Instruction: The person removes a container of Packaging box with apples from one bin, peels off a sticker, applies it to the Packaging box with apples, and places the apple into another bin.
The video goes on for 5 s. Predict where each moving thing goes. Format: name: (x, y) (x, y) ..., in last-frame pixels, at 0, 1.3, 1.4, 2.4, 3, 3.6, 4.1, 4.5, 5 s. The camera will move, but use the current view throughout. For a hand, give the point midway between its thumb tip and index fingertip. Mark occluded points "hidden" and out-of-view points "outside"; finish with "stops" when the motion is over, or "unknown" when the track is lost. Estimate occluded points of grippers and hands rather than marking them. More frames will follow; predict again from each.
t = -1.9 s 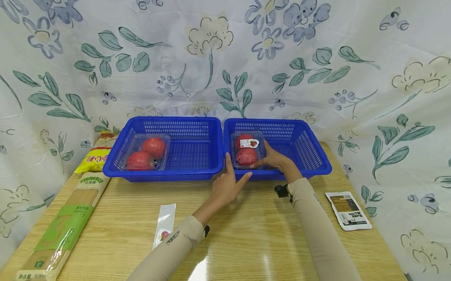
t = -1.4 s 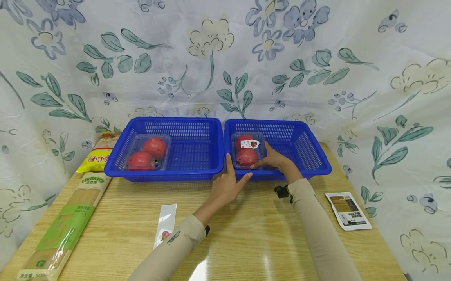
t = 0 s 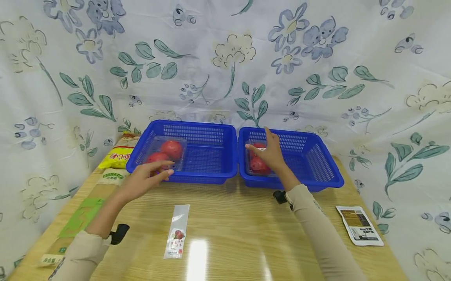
left hand: (169, 170) (137, 158) stops
right hand: (252, 136) (174, 159) (173, 159) (171, 156) (171, 154) (172, 151) (169, 149) (170, 146) (170, 145)

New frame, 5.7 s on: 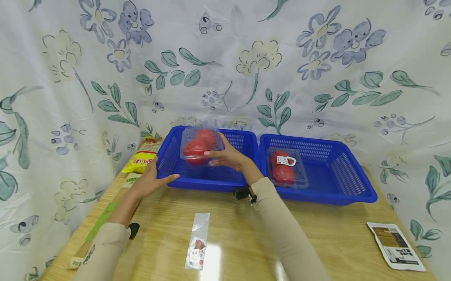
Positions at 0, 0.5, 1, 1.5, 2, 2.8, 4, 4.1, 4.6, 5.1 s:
clear plastic box with two red apples: (201, 146) (216, 166) (236, 213) (245, 226) (244, 216) (247, 214) stops
apple label sticker: (197, 253) (197, 253) (197, 253) (197, 253) (197, 253) (197, 253) (197, 253) (197, 253) (185, 236) (192, 221)
white sticker backing strip: (198, 240) (198, 240) (198, 240) (198, 240) (198, 240) (198, 240) (198, 240) (198, 240) (194, 231) (197, 213)
left hand: (161, 165) (160, 150) (210, 197) (218, 215) (218, 214) (222, 212) (200, 214) (198, 215) (194, 213) (187, 203)
right hand: (209, 143) (230, 157) (248, 198) (261, 208) (265, 200) (258, 212) (269, 211) stops

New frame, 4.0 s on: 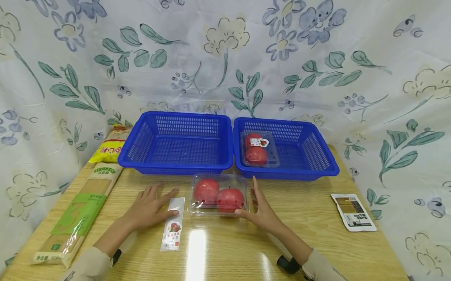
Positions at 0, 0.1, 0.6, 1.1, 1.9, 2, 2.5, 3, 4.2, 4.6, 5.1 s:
apple label sticker: (173, 235) (173, 235) (159, 223) (165, 209) (204, 202) (209, 203) (228, 194) (226, 194) (222, 188) (229, 183) (231, 183)
white sticker backing strip: (173, 223) (173, 223) (163, 216) (168, 199) (212, 189) (219, 190) (238, 179) (234, 179) (231, 182) (218, 185) (188, 195)
left hand: (173, 201) (172, 202) (168, 201) (159, 191) (193, 181) (199, 183) (209, 200) (219, 207) (208, 200) (193, 200) (162, 210)
right hand: (241, 193) (241, 193) (241, 192) (242, 191) (203, 211) (202, 212) (220, 195) (215, 198) (215, 197) (223, 190) (226, 192)

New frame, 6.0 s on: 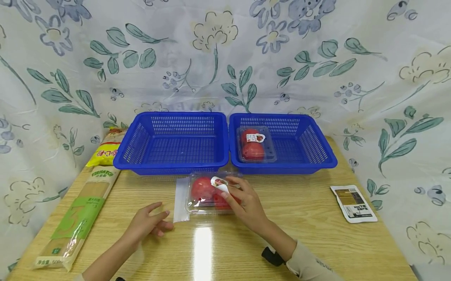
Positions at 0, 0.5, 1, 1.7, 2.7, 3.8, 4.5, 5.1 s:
clear plastic box with two red apples: (214, 194) (214, 194) (214, 194) (214, 194) (214, 194) (214, 194) (211, 195) (207, 207)
apple label sticker: (220, 185) (214, 187) (213, 187) (214, 186) (216, 188) (214, 190) (214, 193) (209, 196)
left hand: (160, 208) (188, 186) (205, 184) (209, 179) (210, 181) (210, 191) (206, 185) (181, 184)
right hand: (217, 192) (211, 195) (208, 198) (214, 196) (214, 196) (211, 189) (215, 187) (224, 193)

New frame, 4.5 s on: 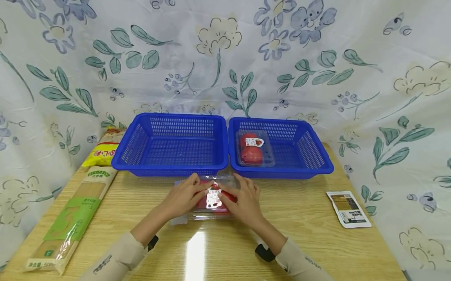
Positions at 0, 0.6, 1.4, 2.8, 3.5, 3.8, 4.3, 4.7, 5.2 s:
clear plastic box with two red apples: (214, 197) (210, 207) (209, 208) (217, 214) (231, 202) (249, 178) (270, 150) (281, 141) (289, 140)
apple label sticker: (214, 196) (209, 199) (208, 199) (215, 206) (230, 192) (249, 170) (272, 143) (282, 134) (289, 132)
left hand: (206, 187) (181, 186) (186, 201) (188, 209) (191, 194) (202, 171) (230, 157) (238, 157) (238, 158)
right hand: (214, 190) (224, 195) (217, 207) (225, 214) (242, 202) (258, 180) (278, 153) (286, 143) (294, 140)

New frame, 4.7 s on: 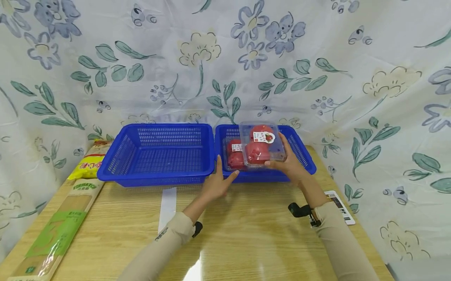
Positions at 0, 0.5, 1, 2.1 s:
clear plastic box with two red apples: (262, 144) (271, 143) (276, 145) (276, 151)
apple label sticker: (264, 137) (271, 136) (276, 138) (273, 143)
right hand: (268, 146) (277, 143) (282, 145) (280, 148)

